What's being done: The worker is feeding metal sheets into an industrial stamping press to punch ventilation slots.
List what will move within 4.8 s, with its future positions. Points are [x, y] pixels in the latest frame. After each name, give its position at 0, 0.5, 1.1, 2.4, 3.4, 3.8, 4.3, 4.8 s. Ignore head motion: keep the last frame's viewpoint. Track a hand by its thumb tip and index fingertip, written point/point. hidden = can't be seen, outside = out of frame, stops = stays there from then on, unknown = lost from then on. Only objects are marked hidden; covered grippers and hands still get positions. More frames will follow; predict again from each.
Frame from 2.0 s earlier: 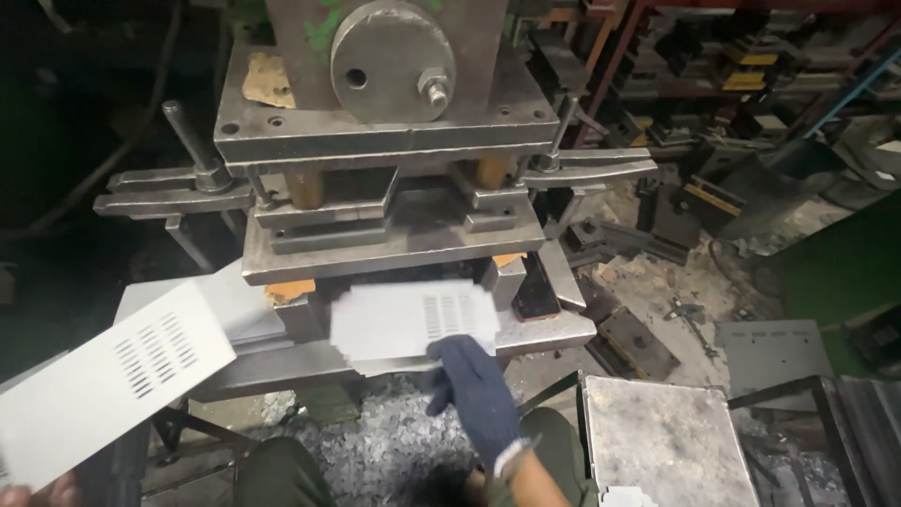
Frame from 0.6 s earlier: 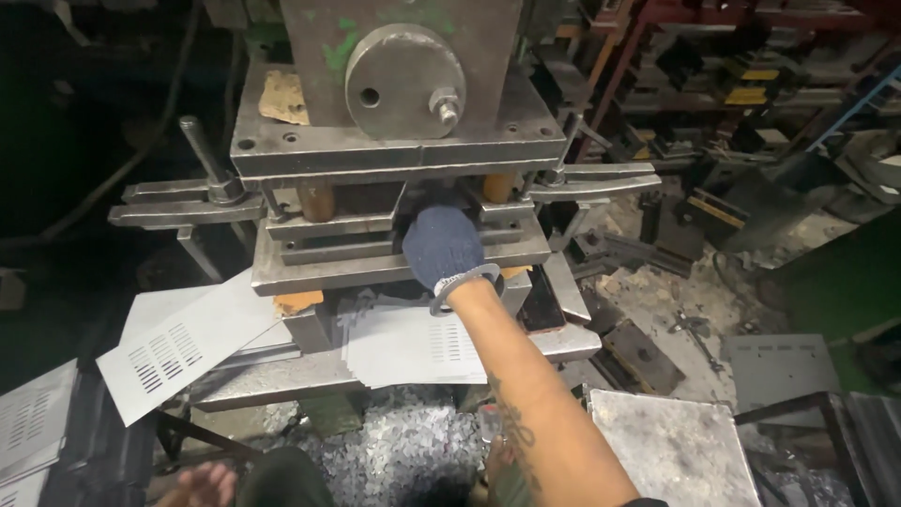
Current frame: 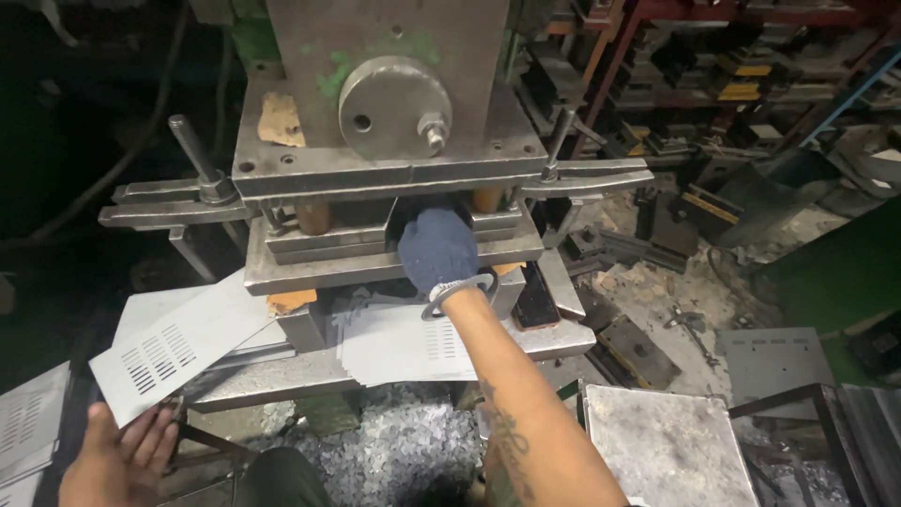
slotted metal sheet: hidden [422, 206] [411, 346] stops
slotted metal sheet: [183, 342] [171, 359] [273, 330] hidden [404, 327] [415, 387] [435, 231] [441, 225]
left hand: [84, 413]/[118, 420] [87, 441]/[101, 438] [160, 405]/[184, 398] [293, 395]/[318, 390] [235, 421]/[264, 419] [339, 325]/[356, 333] [347, 261]/[370, 262] [289, 395]/[311, 391]
right hand: [410, 225]/[418, 228] [431, 221]/[414, 232] [444, 379]/[431, 387] [415, 218]/[423, 229] [467, 299]/[480, 347] [452, 352]/[450, 365] [412, 265]/[407, 273] [424, 253]/[407, 253]

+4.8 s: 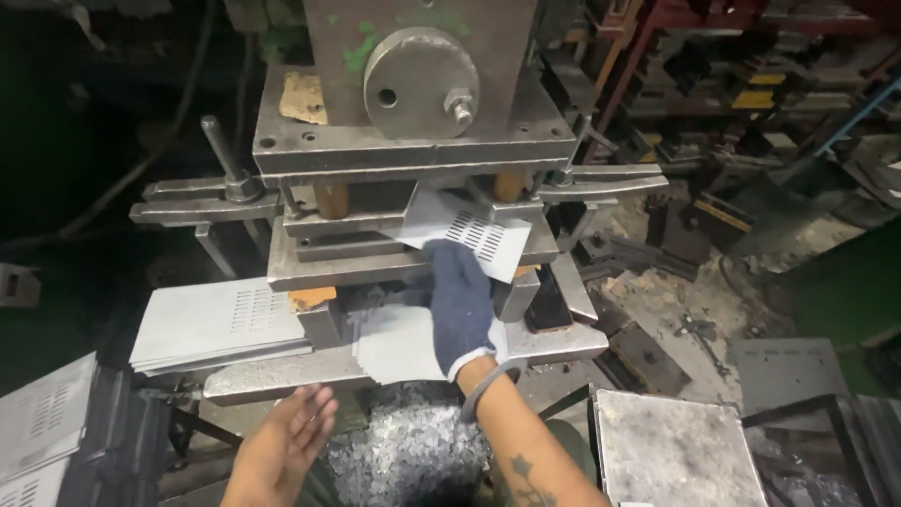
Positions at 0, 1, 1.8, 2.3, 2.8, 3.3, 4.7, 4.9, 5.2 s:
slotted metal sheet: [450, 228] hidden hidden hidden [415, 234] [421, 345] stops
slotted metal sheet: [217, 321] [217, 321] [217, 321] [217, 321] [208, 321] [182, 358] hidden hidden hidden
slotted metal sheet: hidden hidden hidden hidden hidden [198, 310] [198, 310] [211, 321] [188, 332]
left hand: [297, 394]/[317, 391] [281, 452]/[298, 451] [134, 407]/[127, 420] [111, 379]/[107, 386] [108, 368]/[111, 379] [76, 423]/[82, 408] [137, 353]/[113, 363] [125, 359]/[119, 363] [85, 386]/[96, 394]
right hand: [434, 255]/[418, 254] [412, 227]/[420, 233] [420, 232]/[423, 230] [425, 232]/[431, 240] [448, 248]/[431, 250] [462, 380]/[446, 384] [424, 223]/[429, 231] [423, 225]/[432, 234] [424, 225]/[431, 225]

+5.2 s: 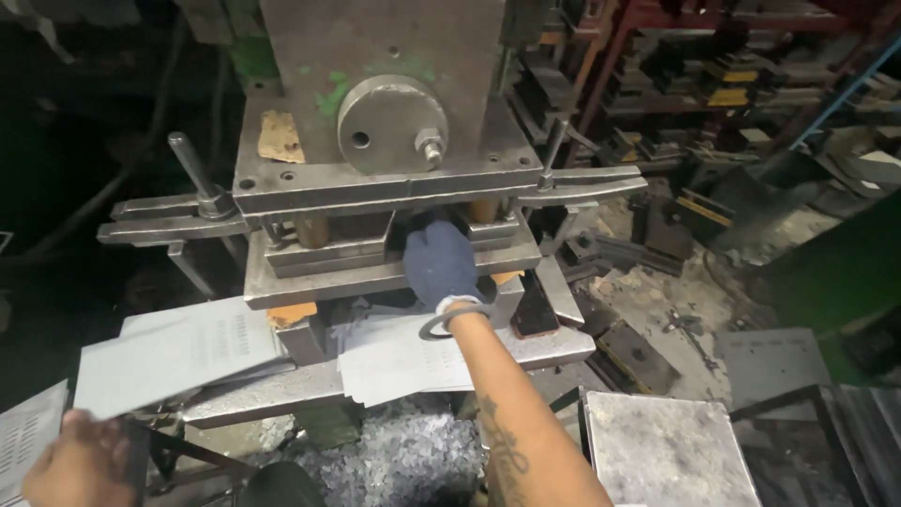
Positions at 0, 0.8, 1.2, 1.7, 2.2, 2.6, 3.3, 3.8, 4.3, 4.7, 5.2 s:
slotted metal sheet: hidden [409, 341] [409, 365] [409, 365] [409, 365] [409, 365] [409, 365] hidden hidden hidden hidden
slotted metal sheet: [176, 359] [300, 325] [379, 303] hidden hidden hidden [408, 269] [413, 373] stops
slotted metal sheet: [162, 318] [162, 318] [162, 318] [162, 318] [162, 318] [162, 318] [249, 326] [311, 332] hidden hidden hidden
right hand: [412, 238]/[419, 237] [457, 372]/[435, 374] [399, 390]/[387, 393] [398, 231]/[408, 239] [415, 242]/[426, 250] [412, 241]/[420, 248] [439, 287]/[421, 290] [427, 401]/[417, 401] [399, 240]/[405, 244] [417, 246]/[428, 254] [409, 241]/[418, 249]

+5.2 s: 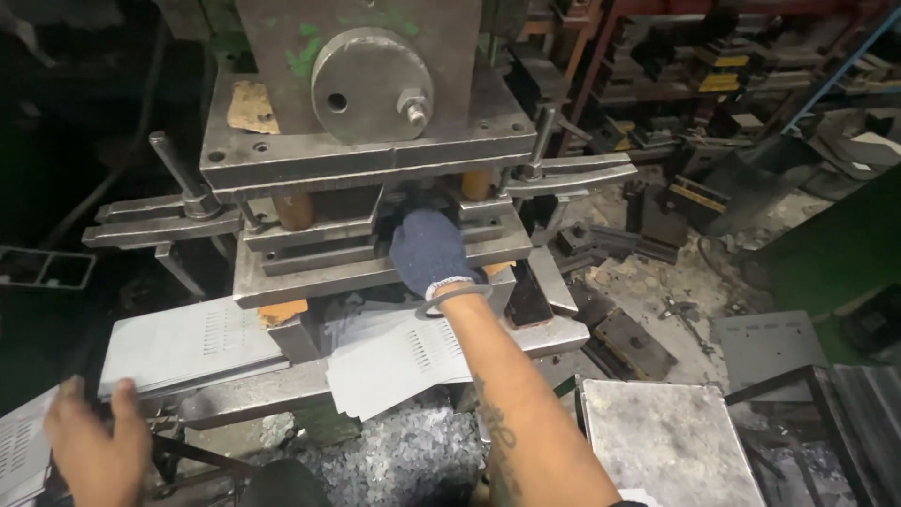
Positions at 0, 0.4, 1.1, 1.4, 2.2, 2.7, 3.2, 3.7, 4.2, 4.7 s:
slotted metal sheet: hidden hidden [407, 325] [395, 357] [395, 357] [395, 357] [395, 357] [395, 357] [395, 357] hidden
slotted metal sheet: [189, 345] [180, 352] [122, 415] [182, 387] hidden hidden hidden hidden [397, 342] [397, 351]
slotted metal sheet: hidden hidden [163, 339] [163, 339] [163, 339] [163, 339] [180, 346] [165, 371] [169, 359] [168, 364]
left hand: [121, 390]/[76, 395] [159, 399]/[94, 411] [45, 486]/[68, 463] [109, 456]/[103, 443] [245, 374]/[269, 369] [98, 404]/[90, 400] [155, 395]/[88, 405] [115, 444]/[135, 445] [119, 417]/[133, 427] [115, 432]/[124, 432]
right hand: [398, 230]/[408, 237] [401, 229]/[405, 232] [450, 360]/[430, 363] [443, 396]/[428, 405] [386, 220]/[395, 233] [399, 223]/[408, 234] [404, 219]/[412, 221] [404, 227]/[399, 230] [435, 367]/[420, 368] [435, 395]/[422, 403]

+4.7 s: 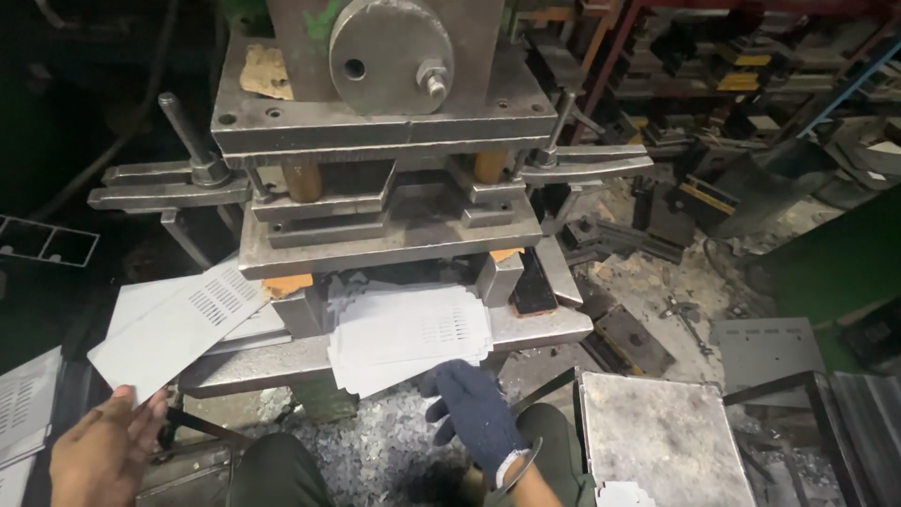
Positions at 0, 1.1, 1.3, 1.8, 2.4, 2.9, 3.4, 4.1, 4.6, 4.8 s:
slotted metal sheet: [180, 328] [203, 356] [330, 305] hidden hidden hidden hidden [401, 330] stops
slotted metal sheet: hidden [167, 331] [167, 331] [167, 331] [167, 331] [185, 319] [168, 344] [203, 339] [407, 207] hidden
left hand: [119, 398]/[126, 398] [174, 447]/[178, 427] [234, 379]/[250, 360] [327, 314]/[351, 307] [171, 445]/[201, 432] [131, 382]/[145, 390] [124, 413]/[125, 422] [110, 415]/[124, 411] [319, 263]/[339, 258] [303, 326]/[325, 320]
right hand: [440, 377]/[427, 385] [424, 394]/[410, 400] [406, 381]/[391, 381] [404, 204]/[411, 215] [412, 209]/[420, 220] [413, 205]/[422, 216] [421, 212]/[418, 206] [441, 365]/[428, 379] [401, 222]/[402, 228] [403, 197]/[411, 208]

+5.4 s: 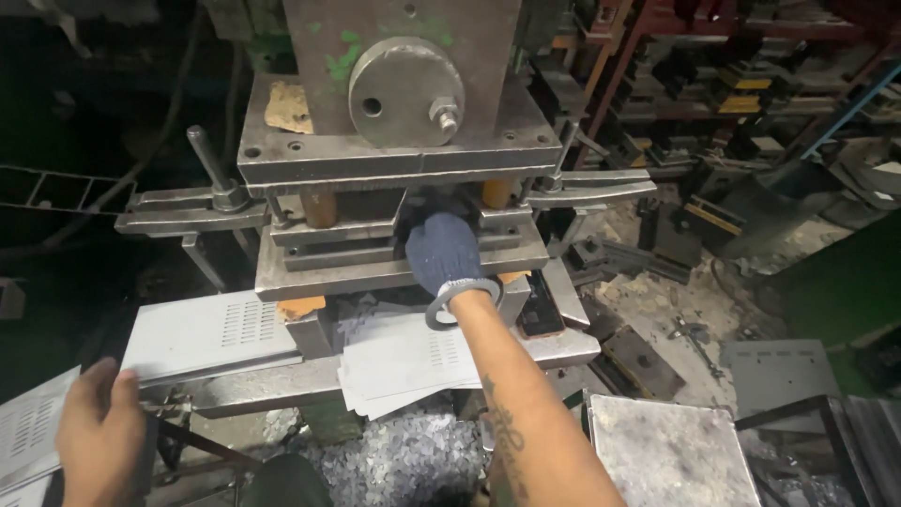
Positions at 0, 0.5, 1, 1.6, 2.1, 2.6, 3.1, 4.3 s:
slotted metal sheet: [208, 335] [204, 331] [200, 341] [178, 357] [229, 358] [430, 208] hidden hidden
left hand: [124, 376]/[109, 369] [177, 373]/[128, 384] [112, 380]/[124, 393] [77, 413]/[80, 423] [147, 385]/[171, 388] [313, 310]/[337, 305] [179, 470]/[200, 452] [99, 405]/[101, 404]
right hand: [420, 232]/[428, 244] [418, 224]/[427, 233] [431, 239]/[428, 234] [452, 395]/[438, 401] [433, 406]/[417, 403] [410, 227]/[412, 233] [426, 233]/[431, 238] [425, 225]/[417, 233]

